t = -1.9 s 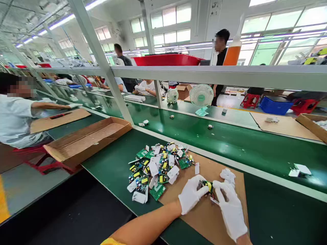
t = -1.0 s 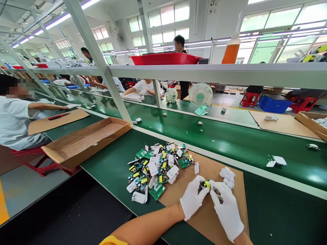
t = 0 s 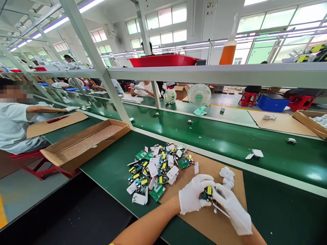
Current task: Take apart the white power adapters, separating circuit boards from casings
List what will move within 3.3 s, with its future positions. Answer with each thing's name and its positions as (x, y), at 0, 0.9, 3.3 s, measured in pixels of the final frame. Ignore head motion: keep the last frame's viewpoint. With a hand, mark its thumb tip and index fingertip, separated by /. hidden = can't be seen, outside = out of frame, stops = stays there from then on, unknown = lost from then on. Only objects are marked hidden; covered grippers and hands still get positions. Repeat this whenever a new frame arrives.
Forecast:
left hand: (213, 208)/(218, 185) (217, 211)/(217, 186) (215, 197)/(219, 189)

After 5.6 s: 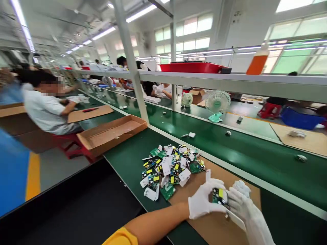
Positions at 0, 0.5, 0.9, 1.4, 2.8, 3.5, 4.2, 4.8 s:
circuit board with attached white cover: (219, 196) (215, 192) (220, 196) (219, 197) (219, 205) (220, 204) (226, 207) (226, 204)
white putty lump: hidden hidden (250, 204) (241, 204) (216, 200) (217, 199) (219, 200) hidden
left hand: (234, 218)/(229, 192) (224, 205)/(218, 189) (226, 212)/(221, 189) (226, 214)/(224, 188) (228, 222)/(228, 199) (230, 219)/(229, 199) (230, 217)/(223, 181) (232, 208)/(233, 198)

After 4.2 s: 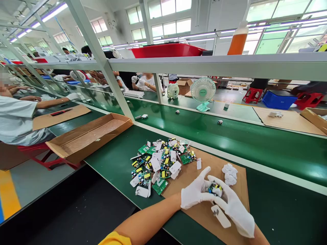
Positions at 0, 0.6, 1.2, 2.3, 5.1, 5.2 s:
circuit board with attached white cover: (215, 190) (215, 187) (213, 185) stops
left hand: (217, 199)/(211, 167) (220, 190)/(221, 180) (217, 187)/(216, 178) (217, 194)/(215, 179) (216, 188)/(215, 177) (215, 187)/(215, 177)
right hand: (212, 192)/(210, 178) (210, 191)/(213, 179) (214, 184)/(209, 179) (218, 182)/(212, 175) (217, 185)/(208, 176) (216, 184)/(208, 177)

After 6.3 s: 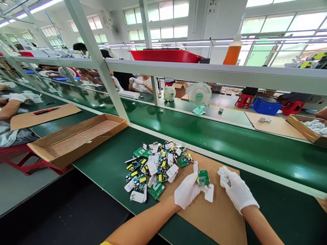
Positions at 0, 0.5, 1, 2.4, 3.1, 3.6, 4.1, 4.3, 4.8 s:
circuit board with attached white cover: (204, 179) (204, 181) (206, 184) (207, 189) (207, 190) (208, 191) stops
white putty lump: (224, 181) (225, 184) (220, 191) hidden hidden hidden hidden hidden hidden
left hand: (201, 172)/(202, 179) (202, 173)/(204, 182) (205, 177)/(212, 179) (206, 181)/(213, 188) (205, 180)/(210, 187) (207, 180)/(212, 189) (206, 180)/(211, 191) stops
right hand: (223, 175)/(224, 179) (223, 179)/(222, 179) (219, 182)/(219, 178) (205, 185)/(202, 177) stops

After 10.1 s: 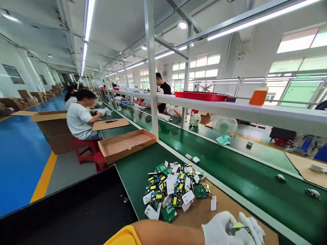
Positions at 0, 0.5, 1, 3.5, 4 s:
circuit board with attached white cover: (236, 229) (242, 178) (187, 155) stops
left hand: (249, 244)/(241, 228) (242, 173)/(238, 171) (248, 203)/(247, 194) (235, 221)/(237, 201) outside/(252, 243)

